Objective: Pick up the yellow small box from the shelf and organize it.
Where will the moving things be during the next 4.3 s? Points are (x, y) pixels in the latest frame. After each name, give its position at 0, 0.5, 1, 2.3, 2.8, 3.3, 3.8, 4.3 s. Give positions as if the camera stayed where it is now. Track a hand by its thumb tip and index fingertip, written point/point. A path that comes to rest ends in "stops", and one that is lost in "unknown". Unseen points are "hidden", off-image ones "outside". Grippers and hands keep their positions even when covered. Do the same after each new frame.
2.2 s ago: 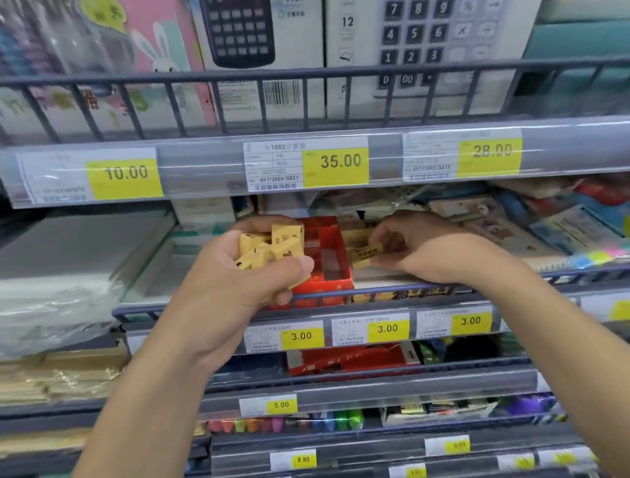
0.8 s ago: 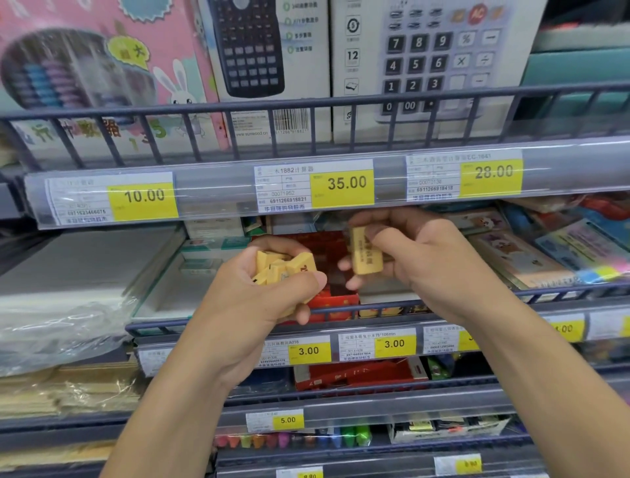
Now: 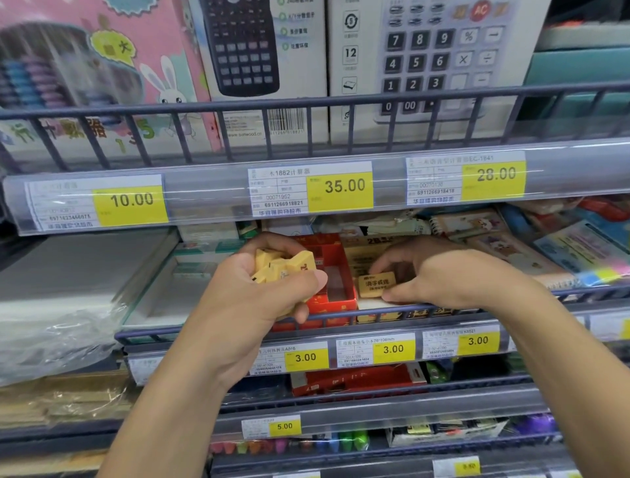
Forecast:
bunch of small yellow boxes: (283, 267) (291, 269) (295, 268) (288, 273) (294, 273) (305, 274) (292, 286) (297, 285)
small yellow eraser box: hidden hidden (315, 259) (391, 256) (392, 256) hidden hidden hidden
small yellow eraser box: hidden hidden hidden hidden hidden (317, 269) (348, 271) (355, 266)
left hand: (327, 285)/(309, 262) (336, 290)/(315, 263) (350, 271)/(318, 258) (329, 264)/(311, 260) (338, 277)/(318, 267) (360, 260)/(341, 285) (334, 271)/(343, 273) (340, 277)/(343, 269)
right hand: (376, 293)/(365, 272) (369, 296)/(374, 283) (321, 298)/(314, 253) (399, 254)/(384, 253) (385, 255)/(385, 248) (330, 284)/(317, 262) (361, 284)/(358, 271) (368, 283)/(365, 238)

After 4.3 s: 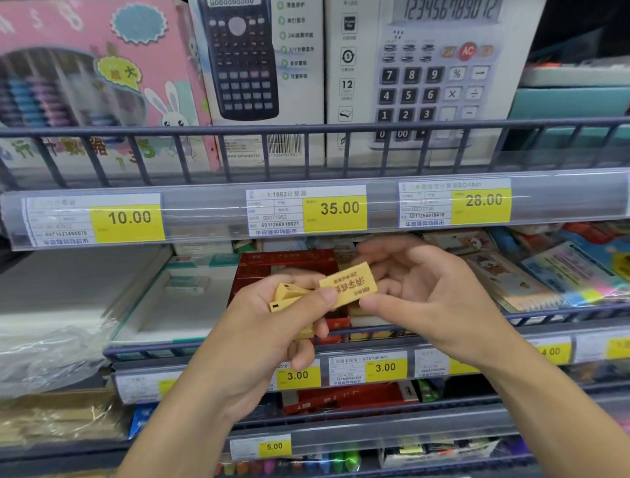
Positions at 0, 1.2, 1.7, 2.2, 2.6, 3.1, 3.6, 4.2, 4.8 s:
bunch of small yellow boxes: (291, 304) (271, 295) (283, 293) (276, 292) (282, 292) (303, 299) (306, 321) (301, 309) (306, 308)
small yellow eraser box: (348, 285) (371, 316) stops
small yellow eraser box: hidden hidden hidden hidden hidden hidden (333, 292) (366, 265) (389, 284)
left hand: (334, 296)/(337, 287) (308, 274)/(313, 283) (322, 274)/(323, 283) (314, 274)/(315, 284) (319, 276)/(320, 285) (328, 258)/(338, 295) (313, 261)/(346, 296) (324, 284)/(329, 295) (320, 285)/(327, 291)
right hand: (362, 301)/(359, 257) (374, 318)/(372, 302) (376, 318)/(375, 305) (375, 316)/(371, 305) (366, 321)/(366, 306) (354, 285)/(346, 259) (341, 288)/(338, 281) (372, 277)/(363, 258) (387, 280)/(391, 281)

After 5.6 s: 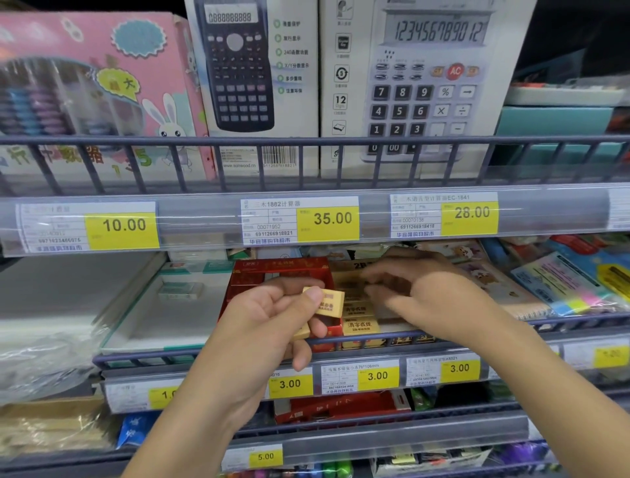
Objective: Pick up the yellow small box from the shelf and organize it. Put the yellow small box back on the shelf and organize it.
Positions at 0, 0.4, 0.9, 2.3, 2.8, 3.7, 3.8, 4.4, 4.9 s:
small yellow eraser box: (325, 302) (330, 304) (391, 272) hidden (382, 305) (382, 305) (382, 305) hidden hidden
small yellow eraser box: (300, 331) (300, 331) (284, 308) (336, 300) (405, 303) (392, 318) (388, 323) hidden hidden
left hand: (317, 294)/(327, 296) (322, 288)/(328, 297) (304, 315)/(302, 284) (328, 308)/(326, 294) (357, 328)/(344, 318) (343, 331)/(339, 309) (328, 329)/(331, 307) outside outside
right hand: (367, 289)/(356, 278) (331, 327)/(323, 288) (393, 278)/(389, 267) (347, 316)/(332, 285) (408, 309)/(399, 293) (386, 303)/(378, 287) (395, 304)/(384, 289) outside outside

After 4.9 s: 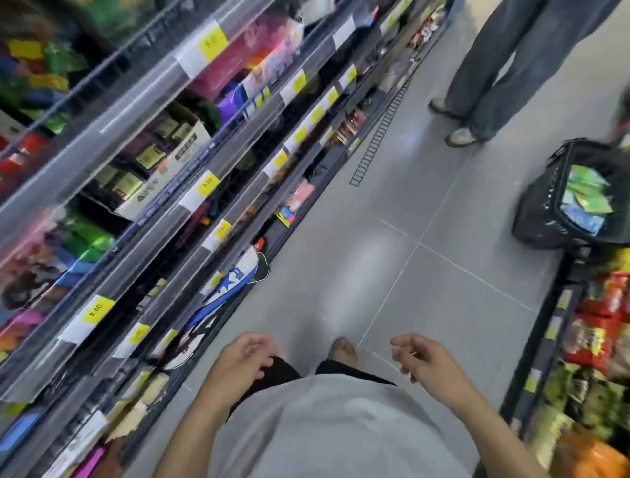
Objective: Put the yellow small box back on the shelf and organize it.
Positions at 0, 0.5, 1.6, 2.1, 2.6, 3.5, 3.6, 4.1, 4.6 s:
left hand: (271, 346)/(273, 346) (326, 246)/(324, 248) (369, 25)/(378, 12) outside outside outside outside outside outside
right hand: (395, 351)/(391, 348) (419, 232)/(415, 226) outside outside outside outside outside outside outside

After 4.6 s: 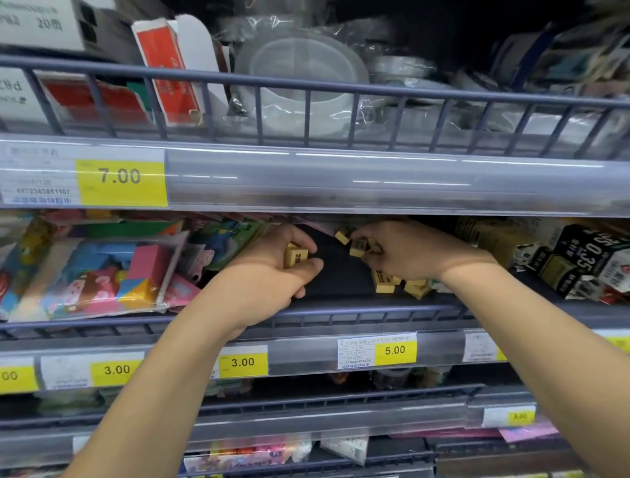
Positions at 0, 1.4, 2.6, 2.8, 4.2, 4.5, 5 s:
left hand: (318, 257)/(315, 248) (314, 256)/(308, 247) (312, 273)/(318, 248) (314, 273)/(318, 249) (320, 270)/(330, 245) (319, 271)/(329, 246) (348, 267)/(324, 236)
right hand: (361, 255)/(347, 231) (348, 248)/(333, 228) (388, 247)/(377, 223) (387, 248)/(373, 232) (378, 288)/(363, 255) (373, 290)/(360, 265) (306, 284)/(304, 241)

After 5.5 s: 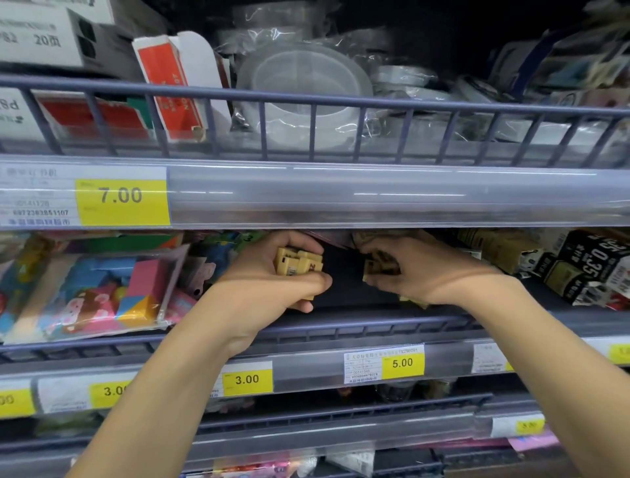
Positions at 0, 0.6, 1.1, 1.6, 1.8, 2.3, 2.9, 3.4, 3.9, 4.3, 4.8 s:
handful of small yellow 2B boxes: (298, 263) (300, 254) (290, 254) (295, 262) (295, 262) (297, 319) outside outside hidden hidden hidden
small yellow 2B eraser box: hidden hidden hidden (403, 284) (398, 277) (413, 336) outside outside outside outside outside
left hand: (329, 279)/(324, 254) (335, 264)/(323, 242) (314, 271)/(312, 243) (319, 278)/(315, 249) (318, 280)/(315, 250) (327, 347)/(323, 293) outside outside unknown
right hand: (363, 279)/(355, 248) (323, 285)/(311, 241) (319, 289)/(310, 240) (400, 294)/(382, 269) (397, 291)/(380, 268) (409, 340)/(393, 309) outside outside outside outside outside

